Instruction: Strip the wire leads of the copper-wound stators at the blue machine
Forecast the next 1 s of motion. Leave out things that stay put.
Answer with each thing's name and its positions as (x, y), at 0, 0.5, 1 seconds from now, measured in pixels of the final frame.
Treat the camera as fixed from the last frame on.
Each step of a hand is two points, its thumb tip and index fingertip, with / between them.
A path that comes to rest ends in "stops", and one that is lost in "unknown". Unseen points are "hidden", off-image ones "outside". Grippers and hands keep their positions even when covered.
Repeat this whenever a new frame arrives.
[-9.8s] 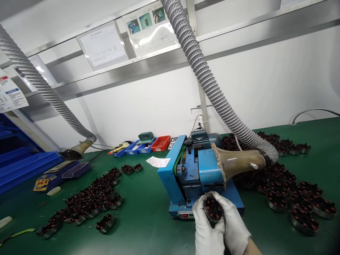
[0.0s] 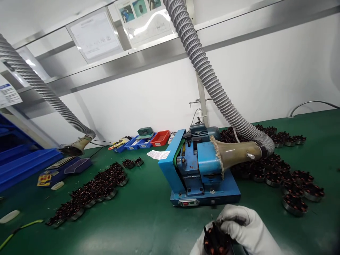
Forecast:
copper-wound stator: (218, 241) (219, 240) (212, 208)
right hand: (217, 227)/(218, 228) (218, 208)/(219, 207) (210, 188)/(207, 192)

